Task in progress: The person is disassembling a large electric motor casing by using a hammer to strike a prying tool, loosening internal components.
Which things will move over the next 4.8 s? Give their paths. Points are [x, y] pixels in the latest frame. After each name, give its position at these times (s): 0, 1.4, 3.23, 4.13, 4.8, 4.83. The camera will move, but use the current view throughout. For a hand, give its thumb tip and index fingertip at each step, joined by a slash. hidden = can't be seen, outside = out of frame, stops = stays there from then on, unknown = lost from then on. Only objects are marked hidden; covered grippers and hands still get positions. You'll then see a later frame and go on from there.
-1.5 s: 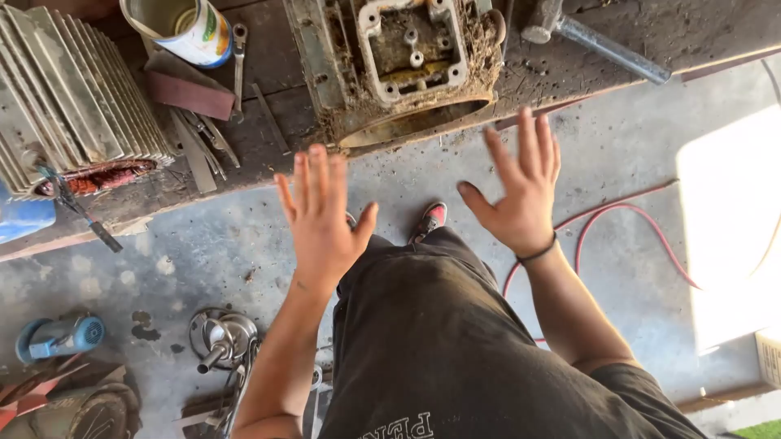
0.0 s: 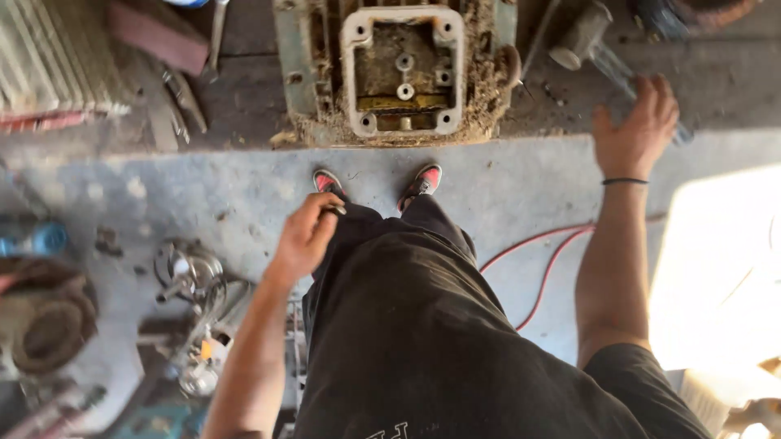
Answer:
steel club hammer: [614, 68] [394, 296] [390, 284] [420, 252] [407, 239] [416, 248]
thin metal chisel: [332, 209] hidden hidden [436, 150] [448, 156] [449, 156]
left hand: [330, 216]/[339, 203] [349, 251]/[342, 246] unknown
right hand: [603, 106]/[637, 79] [394, 285]/[383, 285] [378, 279]/[372, 284] [398, 234]/[394, 254] [372, 215]/[370, 222] [377, 220]/[374, 227]

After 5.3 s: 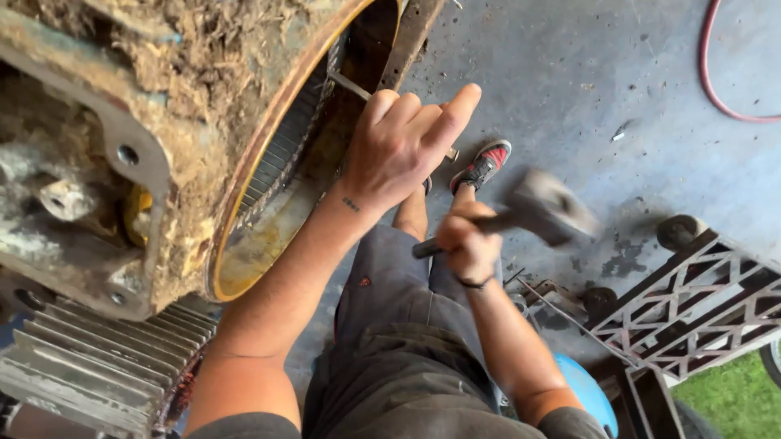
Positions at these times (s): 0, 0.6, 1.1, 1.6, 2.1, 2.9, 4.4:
steel club hammer: [512, 219] [554, 234] [503, 216] [469, 205] [573, 217] [533, 198] [538, 196]
thin metal chisel: [393, 116] [395, 121] [392, 121] [389, 112] [383, 142] [385, 122] [391, 121]
left hand: [438, 113]/[474, 94] [425, 114]/[476, 92] [428, 107]/[472, 87] [421, 107]/[474, 81] [427, 136]/[458, 133] [435, 121]/[464, 113] [439, 103]/[467, 102]
right hand: [450, 221]/[463, 244] [474, 221]/[471, 252] [437, 212]/[447, 231] [425, 212]/[433, 229] [546, 226]/[547, 241] [503, 211]/[510, 234] [509, 209]/[517, 223]

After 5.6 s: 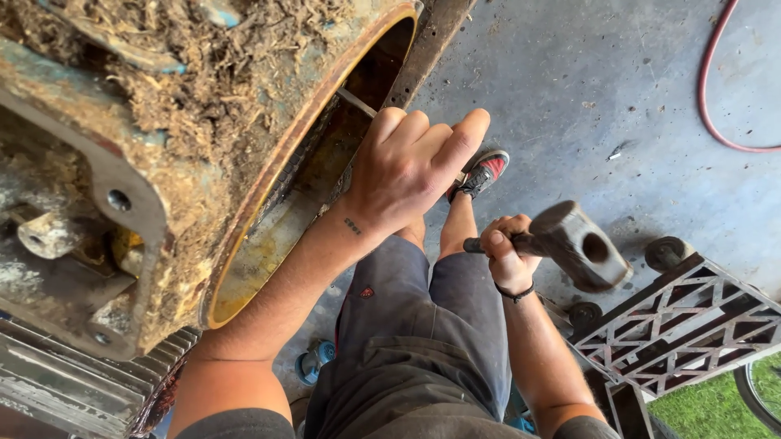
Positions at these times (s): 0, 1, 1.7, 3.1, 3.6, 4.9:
steel club hammer: [539, 244] [532, 232] [672, 304] [459, 201] [455, 203] [471, 202]
thin metal chisel: [400, 134] [398, 125] [398, 126] [376, 116] [382, 117] [386, 116]
left hand: [453, 120]/[475, 119] [451, 118]/[474, 117] [443, 130]/[471, 116] [411, 107]/[453, 77] [405, 100]/[451, 70] [399, 84]/[440, 55]
right hand: [493, 233]/[502, 244] [474, 245]/[472, 245] [615, 284]/[600, 287] [424, 214]/[433, 229] [412, 203]/[422, 229] [427, 210]/[436, 227]

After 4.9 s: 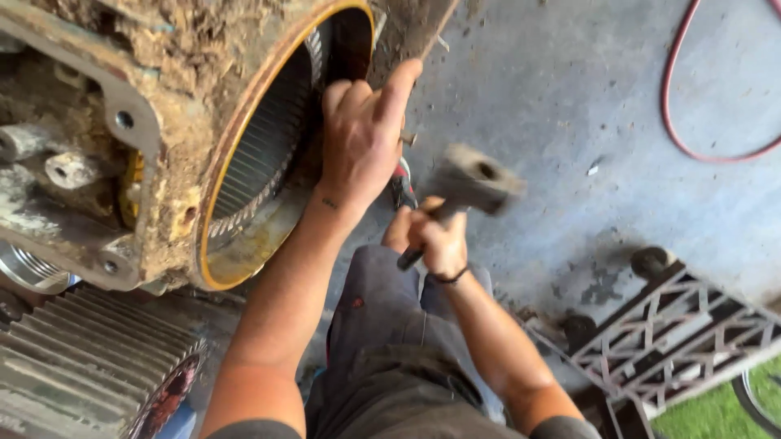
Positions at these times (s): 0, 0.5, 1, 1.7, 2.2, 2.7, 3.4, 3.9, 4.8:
steel club hammer: [454, 205] [431, 191] [425, 191] [428, 179] [535, 224] [543, 207] [525, 210] [540, 215] [508, 219]
thin metal chisel: [369, 126] [361, 123] [356, 124] [354, 104] [352, 100] [354, 99] [353, 98] [349, 99] [343, 93]
left hand: [379, 98]/[413, 69] [381, 99]/[405, 59] [385, 88]/[403, 70] [351, 135]/[365, 110] [343, 105]/[368, 92] [345, 103]/[367, 89] [346, 105]/[366, 83] [336, 109]/[363, 80] [348, 98]/[369, 86]
right hand: [413, 215]/[423, 231] [396, 207]/[416, 218] [388, 200]/[405, 217] [388, 198]/[394, 213] [466, 212]/[461, 232] [485, 203]/[479, 229] [474, 205]/[467, 222] [480, 205]/[474, 225] [465, 230]/[472, 247]

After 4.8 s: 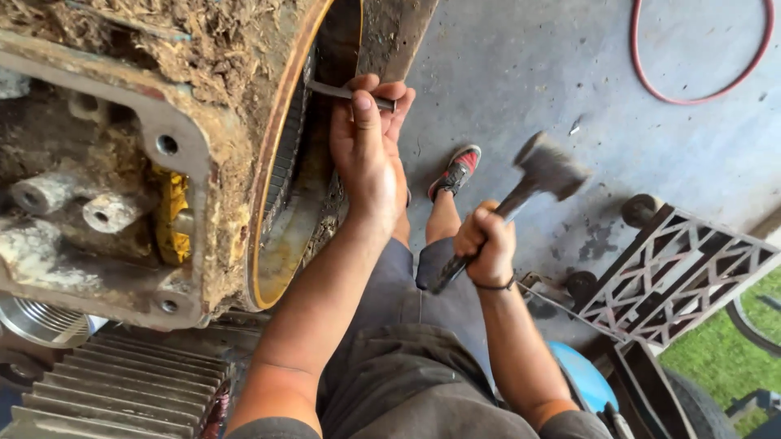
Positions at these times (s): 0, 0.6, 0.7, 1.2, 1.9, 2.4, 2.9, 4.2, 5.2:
steel club hammer: [519, 196] [531, 189] [538, 185] [544, 185] [531, 179] [425, 173] [476, 167] [447, 166] [405, 176]
thin metal chisel: [351, 95] [403, 104] [381, 100] [370, 118] [353, 98] [352, 98] [358, 99] [344, 89] [331, 91]
left hand: [359, 100]/[376, 84] [427, 111]/[448, 110] [413, 110]/[435, 100] [399, 134]/[419, 124] [353, 101]/[375, 77] [347, 96]/[366, 83] [346, 97]/[369, 84] [339, 97]/[363, 69] [327, 94]/[358, 65]
right hand: [478, 214]/[487, 229] [496, 211]/[511, 224] [503, 208]/[513, 218] [513, 209]/[523, 219] [501, 205]/[520, 215] [398, 200]/[406, 211] [413, 193]/[420, 204] [404, 204]/[423, 208] [384, 211]/[397, 216]

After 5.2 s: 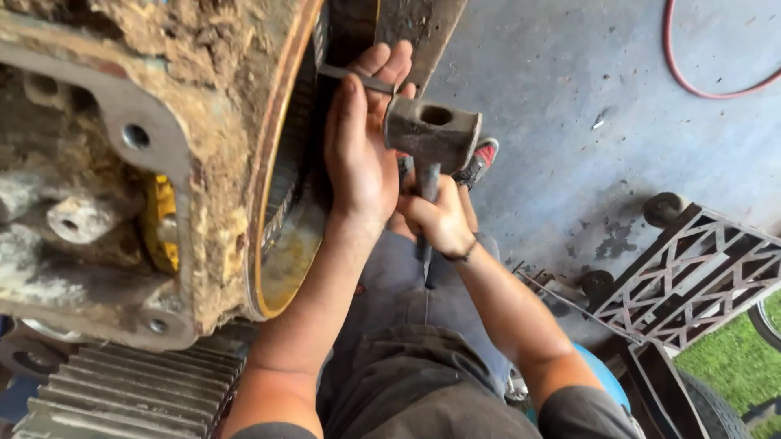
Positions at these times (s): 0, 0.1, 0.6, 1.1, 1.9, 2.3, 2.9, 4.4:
steel club hammer: [428, 171] [460, 164] [447, 161] [429, 153] [457, 169] [480, 185] [558, 186] [442, 167]
thin metal chisel: [356, 79] [358, 70] [358, 84] [358, 74] [318, 136] stops
left hand: [353, 83]/[387, 51] [353, 83]/[382, 48] [348, 81]/[373, 43] [344, 90]/[377, 49] unknown
right hand: [405, 208]/[418, 213] [419, 205]/[440, 208] [412, 196]/[436, 200] [394, 200]/[414, 202] [483, 163]/[440, 215] [509, 176]/[459, 207] [577, 174]/[520, 202] [467, 158]/[426, 212]

